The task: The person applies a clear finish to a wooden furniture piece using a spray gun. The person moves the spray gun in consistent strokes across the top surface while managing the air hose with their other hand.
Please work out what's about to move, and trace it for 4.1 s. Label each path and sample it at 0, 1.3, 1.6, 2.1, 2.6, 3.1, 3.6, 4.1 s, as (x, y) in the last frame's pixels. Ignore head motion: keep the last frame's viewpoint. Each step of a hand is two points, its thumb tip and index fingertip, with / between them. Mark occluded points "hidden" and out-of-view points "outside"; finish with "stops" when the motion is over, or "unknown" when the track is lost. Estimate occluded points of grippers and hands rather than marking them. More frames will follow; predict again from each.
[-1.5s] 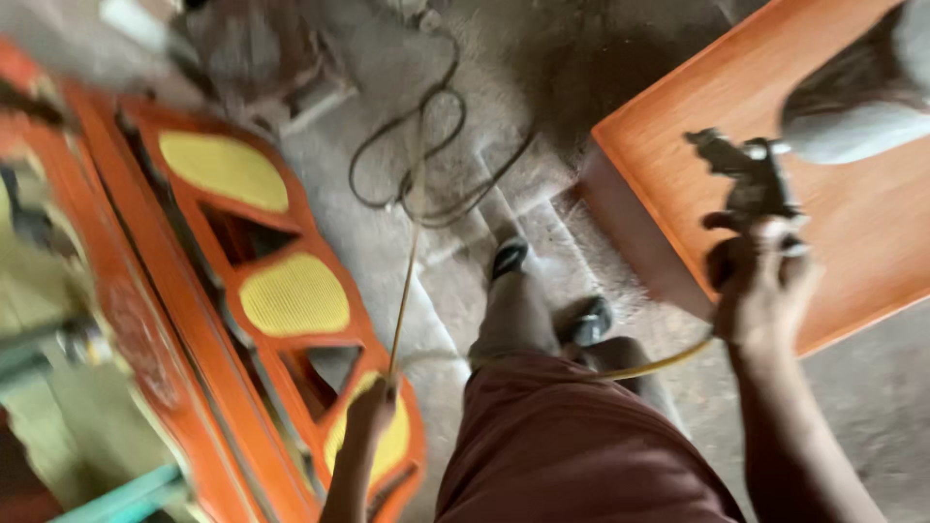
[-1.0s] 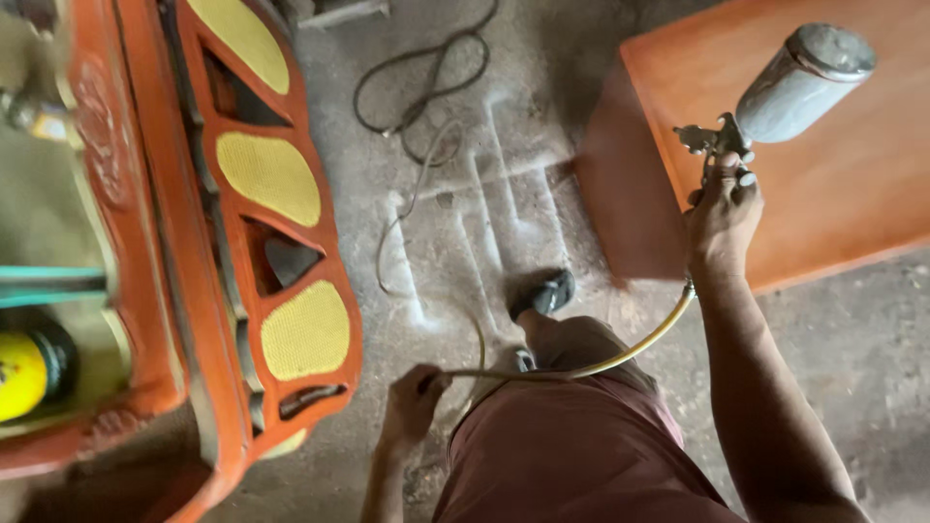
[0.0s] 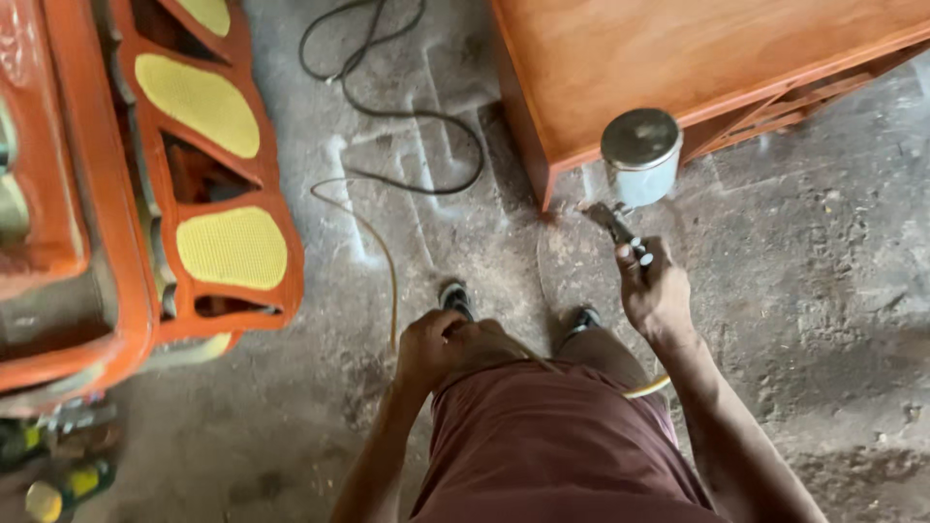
metal spray gun with paint cup: (628, 200) (863, 71) outside outside outside outside (709, 105) (658, 204)
long yellowish air hose: (436, 328) (654, 243) (691, 241) (753, 191) (755, 193) (670, 250) outside (546, 352)
left hand: (473, 326)/(461, 319) (672, 242)/(656, 240) (708, 240)/(694, 240) (765, 194)/(745, 202) (764, 196)/(744, 204) (670, 253)/(660, 257) (608, 518)/(576, 509) (684, 340)/(700, 309)
right hand: (623, 248)/(640, 250) (865, 106)/(868, 126) outside outside outside outside (718, 136)/(704, 162) (680, 267)/(658, 249)

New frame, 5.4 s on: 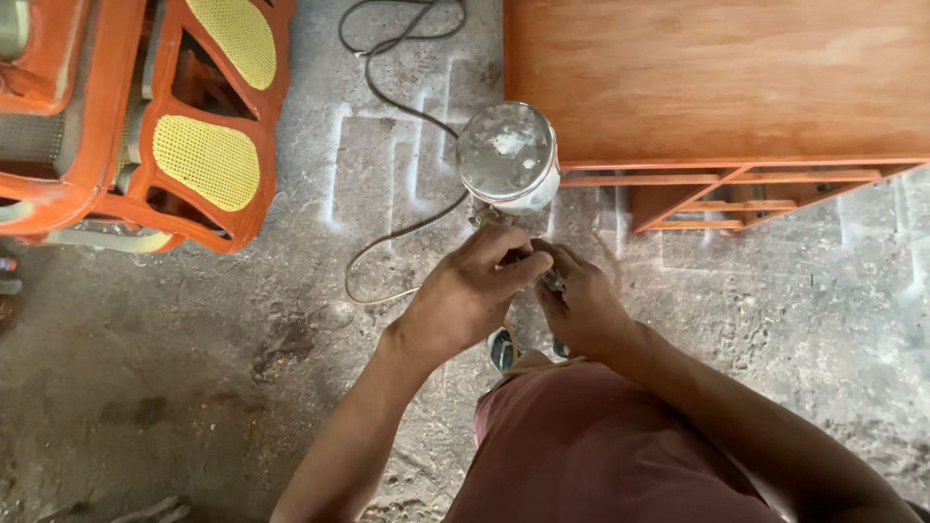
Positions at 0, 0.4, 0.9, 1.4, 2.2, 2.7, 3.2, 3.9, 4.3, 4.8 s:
metal spray gun with paint cup: (509, 196) (631, 71) (666, 98) (689, 120) outside outside outside (667, 132) (594, 119) (816, 116)
long yellowish air hose: (363, 301) (476, 291) (484, 286) (544, 235) (683, 237) (774, 249) (701, 242) (529, 200) (494, 211) (626, 222)
left hand: (514, 286)/(543, 263) (625, 334)/(615, 311) (490, 290)/(492, 294) (547, 235)/(542, 233) (684, 240)/(680, 234) (777, 255)/(770, 246) (704, 243)/(696, 240) (532, 204)/(526, 198) (492, 215)/(489, 212) (628, 223)/(620, 223)
right hand: (536, 285)/(531, 244) (617, 135)/(597, 147) (661, 142)/(645, 149) (689, 150)/(687, 168) (920, 164)/(904, 202) outside outside (661, 163)/(661, 175) (601, 150)/(603, 164) (805, 142)/(802, 165)

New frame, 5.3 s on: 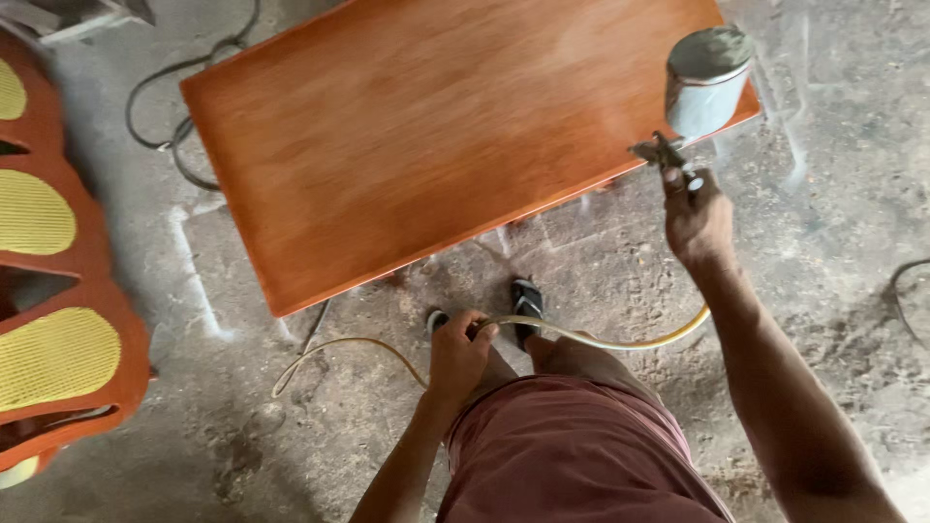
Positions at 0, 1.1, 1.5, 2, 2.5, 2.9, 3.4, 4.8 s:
metal spray gun with paint cup: (683, 134) (598, 142) (399, 204) (303, 239) (521, 152) (666, 99) (814, 82) (798, 35)
long yellowish air hose: (487, 323) (412, 345) (276, 392) (243, 405) (400, 336) (477, 304) (525, 302) (515, 284)
left hand: (493, 325)/(486, 319) (420, 347)/(408, 341) (286, 392)/(275, 388) (256, 405)/(242, 401) (403, 338)/(396, 333) (487, 307)/(478, 302) (531, 307)/(522, 300) (519, 290)/(507, 285)
right hand: (668, 170)/(681, 190) (586, 169)/(597, 194) (397, 237)/(424, 245) (315, 269)/(339, 267) (517, 186)/(540, 201) (657, 129)/(666, 157) (789, 91)/(791, 114) (775, 47)/(765, 26)

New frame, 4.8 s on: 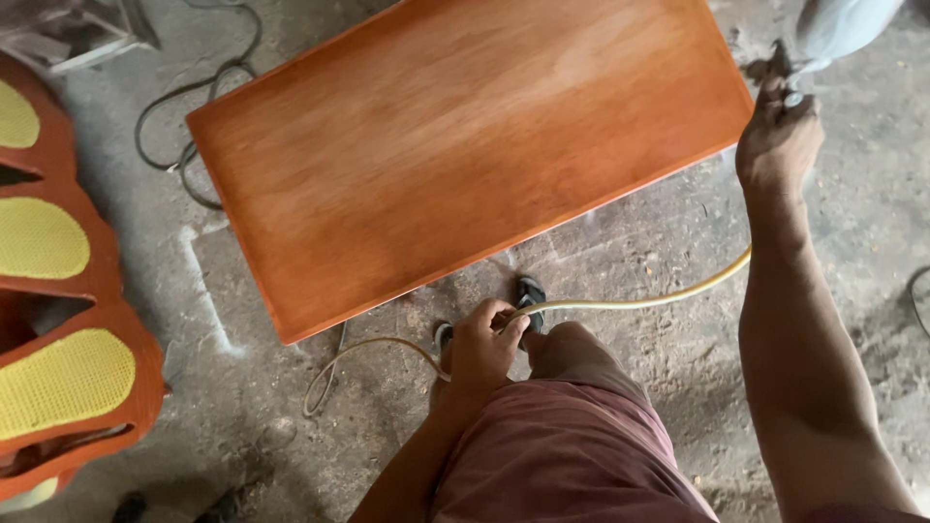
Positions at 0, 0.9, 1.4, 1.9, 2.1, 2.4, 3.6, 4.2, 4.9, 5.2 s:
metal spray gun with paint cup: (799, 64) (410, 201) (283, 235) (422, 181) (473, 159) (579, 123) (565, 113) (330, 193) (452, 128) (557, 87)
long yellowish air hose: (520, 311) (285, 357) (218, 380) (316, 348) (358, 331) (422, 301) (387, 307) (236, 382) (340, 327) (408, 291)
left hand: (524, 317)/(513, 312) (295, 358)/(282, 354) (226, 383)/(213, 380) (323, 349)/(316, 348) (358, 334)/(351, 334) (427, 306)/(417, 305) (391, 310)/(385, 309) (243, 384)/(235, 383) (341, 332)/(335, 331) (409, 296)/(403, 295)
right hand: (776, 76)/(766, 53) (409, 236)/(433, 243) (293, 270)/(319, 274) (423, 215)/(446, 230) (474, 194)/(494, 212) (569, 153)/(589, 175) (552, 134)/(565, 167) (329, 220)/(353, 235) (449, 154)/(468, 179) (546, 114)/(561, 144)

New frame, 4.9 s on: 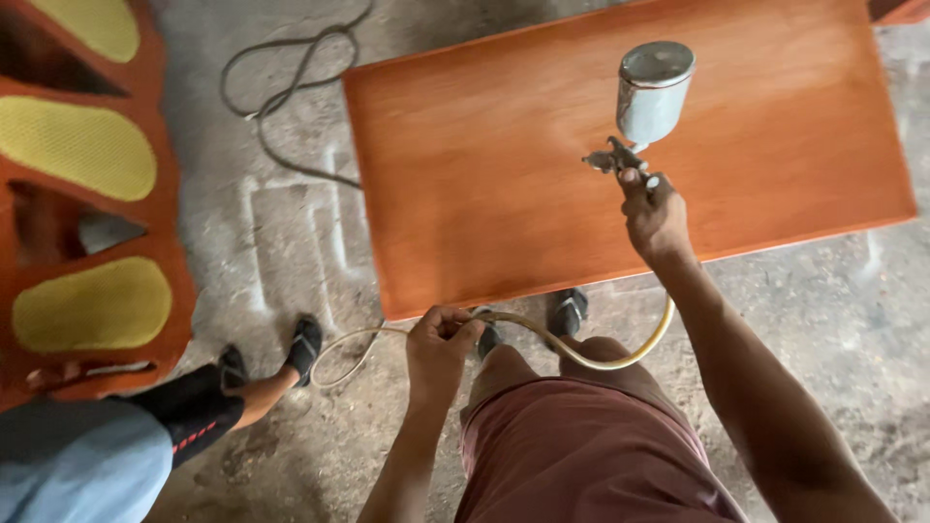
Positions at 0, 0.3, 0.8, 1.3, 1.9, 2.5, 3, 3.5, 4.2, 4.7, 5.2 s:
metal spray gun with paint cup: (636, 145) (755, 129) outside (847, 105) (544, 142) (535, 122) (746, 90) (929, 57) (757, 72) (528, 108) (512, 93)
long yellowish air hose: (477, 317) (553, 295) (646, 283) (593, 285) (389, 327) (407, 323) (563, 280) (666, 257) (545, 265) (356, 300) (371, 293)
left hand: (478, 322)/(471, 319) (554, 301)/(546, 298) (652, 288)/(642, 288) (597, 289)/(589, 287) (397, 332)/(388, 328) (410, 329)/(404, 327) (566, 282)/(556, 281) (674, 262)/(664, 262) (545, 272)/(533, 268) (361, 303)/(350, 299) (374, 298)/(371, 296)
right hand: (627, 170)/(631, 198) (739, 153)/(736, 185) (924, 109)/(905, 135) (843, 116)/(822, 148) (538, 167)/(542, 188) (529, 145)/(539, 170) (734, 111)/(732, 147) (914, 71)/(899, 109) (747, 92)/(737, 118) (519, 127)/(524, 154) (510, 112)/(519, 141)

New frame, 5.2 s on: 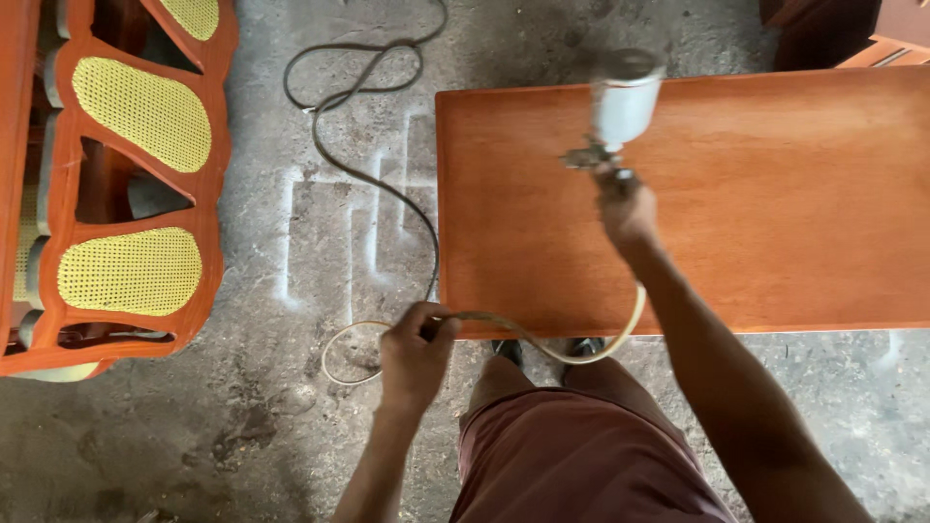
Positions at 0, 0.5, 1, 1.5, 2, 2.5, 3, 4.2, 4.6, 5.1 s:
metal spray gun with paint cup: (607, 145) (773, 143) (919, 148) outside (820, 125) (592, 154) (548, 201) (319, 234) (256, 256) (410, 103)
long yellowish air hose: (448, 315) (572, 325) (681, 336) (740, 329) (642, 292) (378, 355) (254, 375) (117, 142) (108, 92) outside
left hand: (450, 320)/(447, 317) (575, 329)/(564, 326) (685, 340)/(669, 338) (741, 332)/(724, 334) (647, 292)/(634, 296) (381, 357)/(372, 354) (274, 378)/(260, 367) (108, 168)/(127, 141) (98, 116)/(120, 96) outside
right hand: (603, 163)/(603, 191) (764, 157)/(753, 191) (902, 155)/(891, 182) outside (810, 129)/(787, 156) (586, 162)/(577, 187) (527, 226)/(527, 230) (290, 242)/(299, 242) (233, 250)/(244, 251) (389, 96)/(400, 97)

